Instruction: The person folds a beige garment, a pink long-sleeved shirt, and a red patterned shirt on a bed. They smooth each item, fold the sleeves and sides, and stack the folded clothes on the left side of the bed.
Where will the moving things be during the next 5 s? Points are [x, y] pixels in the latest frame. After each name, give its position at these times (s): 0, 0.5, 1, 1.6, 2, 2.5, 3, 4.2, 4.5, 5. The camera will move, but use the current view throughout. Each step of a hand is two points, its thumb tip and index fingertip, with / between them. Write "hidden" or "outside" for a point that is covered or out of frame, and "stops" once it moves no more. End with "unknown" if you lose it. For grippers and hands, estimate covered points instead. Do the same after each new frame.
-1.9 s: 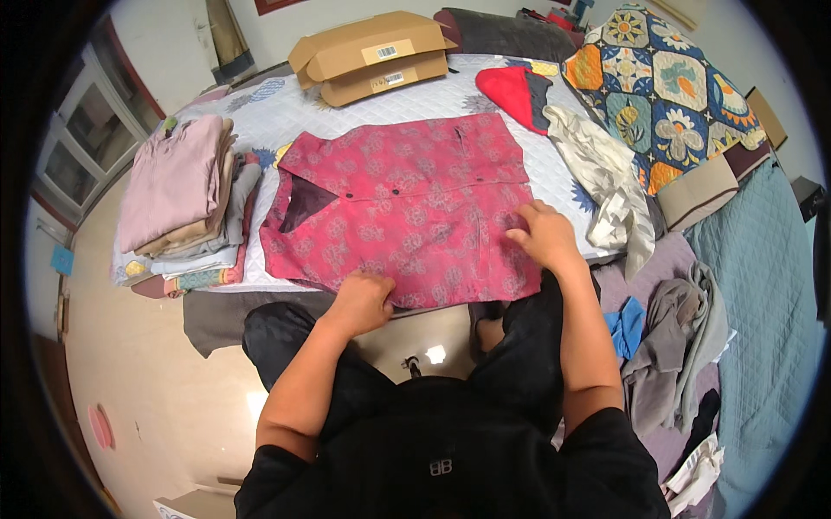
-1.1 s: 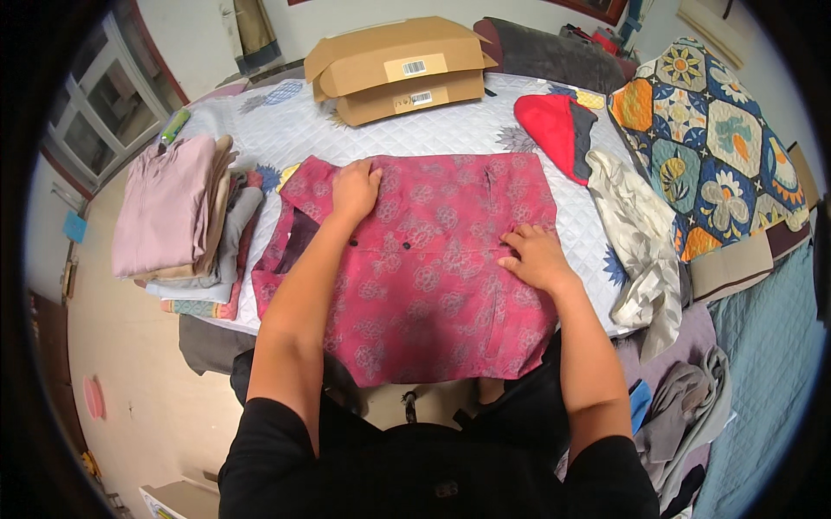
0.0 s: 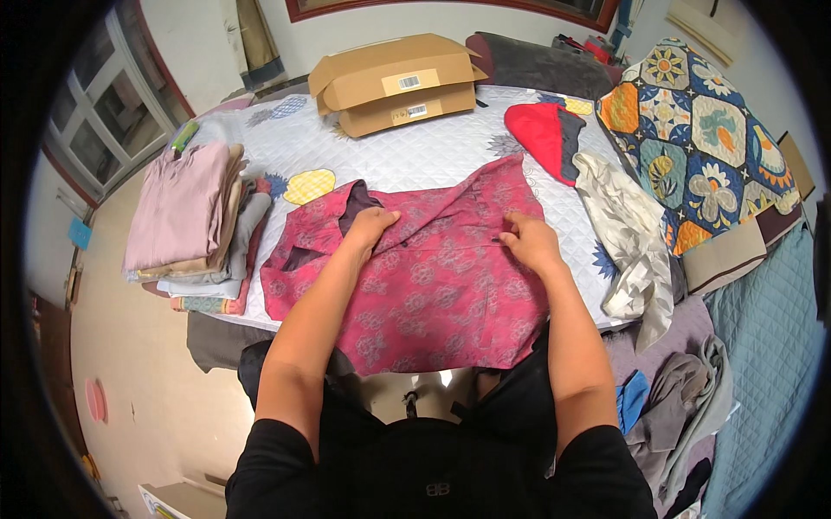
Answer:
red floral patterned sleeveless shirt: [415, 266] [420, 261] [423, 254] [418, 256] [417, 244] [410, 240] [402, 240] [400, 242] [405, 243] [403, 249]
left hand: [397, 214]/[393, 221] [379, 160]/[381, 159] [362, 150]/[359, 147] [358, 160]/[365, 142] [350, 146]/[355, 127] [356, 258]/[351, 229] [309, 268]/[300, 247] [276, 264]/[267, 260] [270, 277]/[268, 255] [283, 286]/[280, 267]
right hand: [503, 237]/[509, 219] [508, 243]/[506, 238] [492, 251]/[494, 241] [500, 207]/[500, 185] [500, 187]/[503, 158] [513, 231]/[523, 233] [506, 242]/[506, 228] [533, 229]/[538, 234] [520, 269]/[521, 255] [553, 261]/[563, 236]

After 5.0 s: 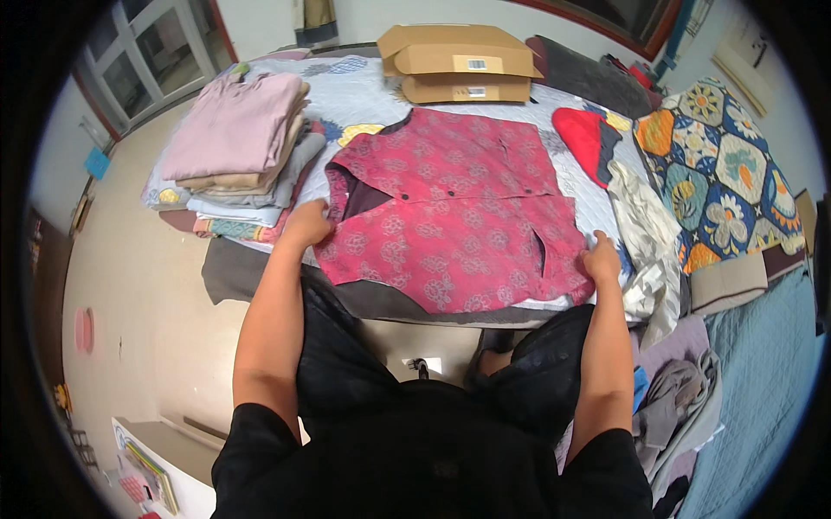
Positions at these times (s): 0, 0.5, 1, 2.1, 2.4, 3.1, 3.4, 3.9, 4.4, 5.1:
red floral patterned sleeveless shirt: [454, 210] [453, 206] [454, 207] [462, 209] [465, 209] [471, 211] [472, 212] [452, 215] [455, 207] [456, 209]
left hand: [328, 222]/[328, 204] [341, 149]/[345, 148] [329, 159]/[325, 157] [343, 223]/[354, 198] [373, 229]/[369, 212] [435, 308]/[441, 301] [430, 314]/[437, 309] [413, 311]/[416, 292] [439, 308]/[440, 276] [433, 305]/[422, 268]
right hand: [583, 253]/[595, 233] [557, 256]/[567, 235] [552, 240]/[567, 226] [555, 225]/[567, 200] [575, 237]/[581, 236] [581, 278]/[591, 270] [601, 268]/[606, 264] [558, 315]/[560, 281] [588, 276]/[586, 268] [600, 265]/[599, 256]

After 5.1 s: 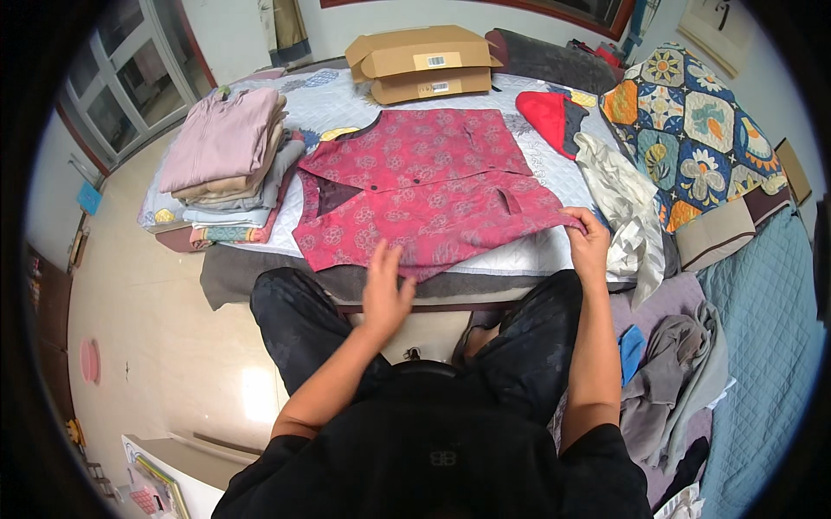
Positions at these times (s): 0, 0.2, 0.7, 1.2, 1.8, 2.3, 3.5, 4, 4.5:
red floral patterned sleeveless shirt: [422, 189] [423, 187] [432, 187] [486, 209] [442, 163] [418, 195] [413, 202] [407, 200] [400, 187]
left hand: [412, 281]/[396, 246] [435, 284]/[425, 246] [357, 230]/[360, 219] [306, 164]/[299, 140] [324, 30]/[315, 53] [340, 159]/[326, 136] [353, 204]/[353, 188] [368, 194]/[349, 173] [365, 190]/[351, 170]
right hand: [567, 222]/[564, 214] [567, 216]/[564, 208] [582, 227]/[575, 209] [682, 196]/[701, 175] [576, 32]/[573, 18] [497, 168]/[506, 137] [519, 201]/[521, 186] [406, 134]/[407, 136] [302, 149]/[303, 134]

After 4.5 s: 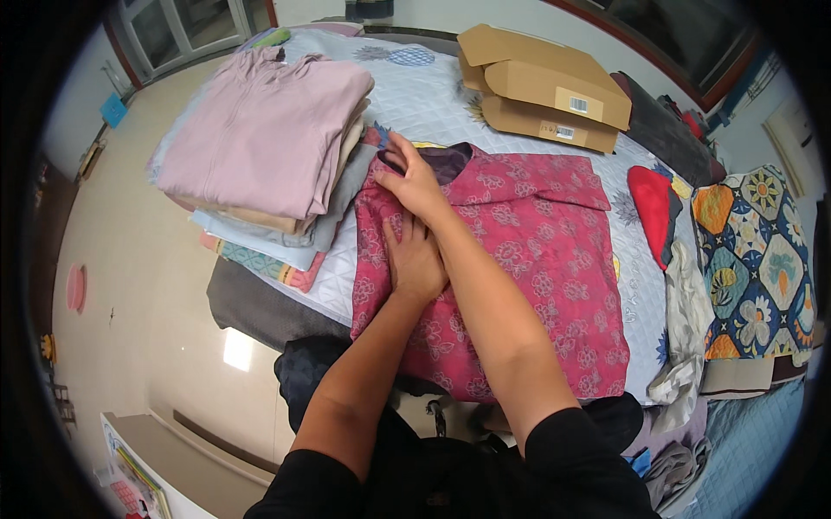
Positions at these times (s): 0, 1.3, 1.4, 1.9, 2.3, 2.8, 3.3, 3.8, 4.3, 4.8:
red floral patterned sleeveless shirt: [500, 266] [492, 265] [497, 262] [492, 264] [485, 257] [489, 259] [508, 262] [519, 285] [510, 275] [515, 266]
left hand: [451, 247]/[439, 212] [455, 239]/[432, 205] [453, 236]/[429, 203] [447, 239]/[427, 206] [448, 239]/[428, 205] [448, 238]/[426, 205] [448, 241]/[425, 203] [567, 380]/[573, 325] [554, 308]/[557, 282] [607, 350]/[617, 315]
right hand: [383, 167]/[387, 142] [485, 179]/[496, 157] [538, 192]/[546, 176] [564, 180]/[562, 175] [566, 164]/[566, 168] [533, 175]/[551, 157] [599, 314]/[619, 298] [574, 338]/[575, 316] [612, 288]/[598, 286] [602, 262]/[604, 243]

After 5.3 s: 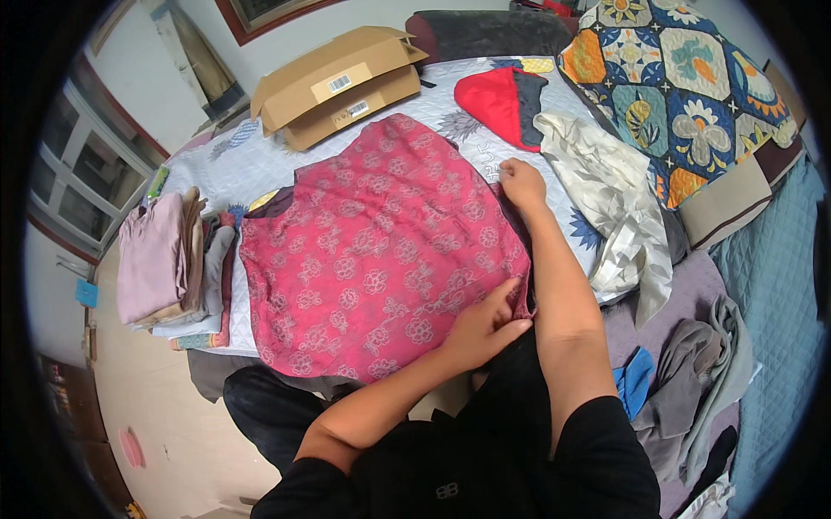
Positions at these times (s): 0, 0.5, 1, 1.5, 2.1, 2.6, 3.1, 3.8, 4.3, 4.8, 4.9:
red floral patterned sleeveless shirt: [383, 247] [379, 250] [377, 253] [378, 251] [345, 266] [339, 241] [330, 251] [355, 257] [366, 251] [377, 254] [378, 253]
left hand: [517, 322]/[514, 277] [342, 304]/[323, 279] [344, 302]/[324, 279] [331, 318]/[317, 291] [281, 295]/[257, 275] [275, 309]/[261, 293] [263, 320]/[250, 299] [283, 329]/[267, 305] [281, 327]/[263, 304] [310, 289]/[306, 275] [349, 265]/[353, 254]
right hand: [503, 175]/[498, 169] [449, 164]/[452, 139] [463, 154]/[461, 151] [501, 164]/[502, 167] [371, 190]/[371, 184] [256, 213]/[266, 210] [253, 225]/[258, 214] [408, 206]/[418, 177] [474, 214]/[487, 197] [416, 251]/[420, 215] [405, 260]/[408, 223]

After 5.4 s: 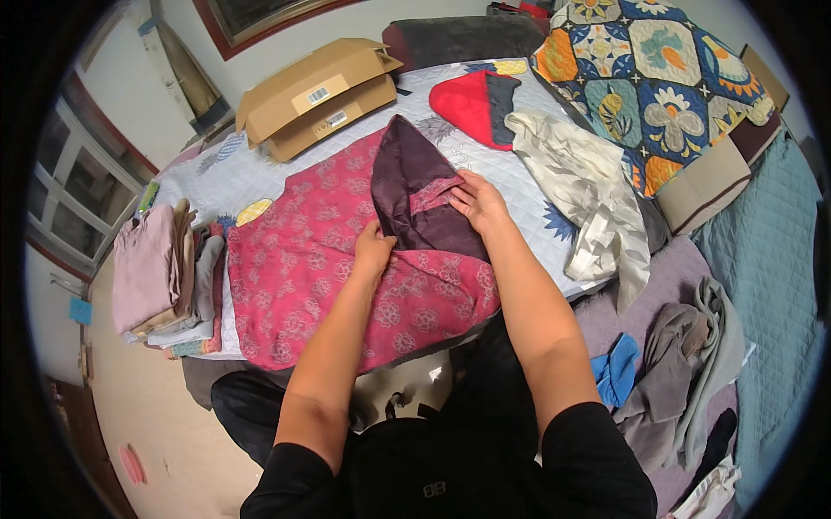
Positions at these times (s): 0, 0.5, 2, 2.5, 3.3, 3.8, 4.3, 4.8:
red floral patterned sleeveless shirt: [353, 249] [352, 254] [342, 258] [332, 259] [323, 250] [333, 261] [349, 259] [356, 257]
left hand: [394, 237]/[392, 223] [413, 224]/[411, 206] [338, 323]/[319, 281] [332, 325]/[317, 283] [327, 334]/[309, 288] [315, 345]/[291, 292] [368, 375]/[349, 324] [371, 369]/[359, 327]
right hand: [463, 176]/[458, 172] [447, 185]/[457, 176] [361, 171]/[374, 149] [314, 170]/[317, 166] [250, 251]/[242, 234] [404, 266]/[408, 230] [493, 261]/[503, 257] [517, 262]/[531, 265]

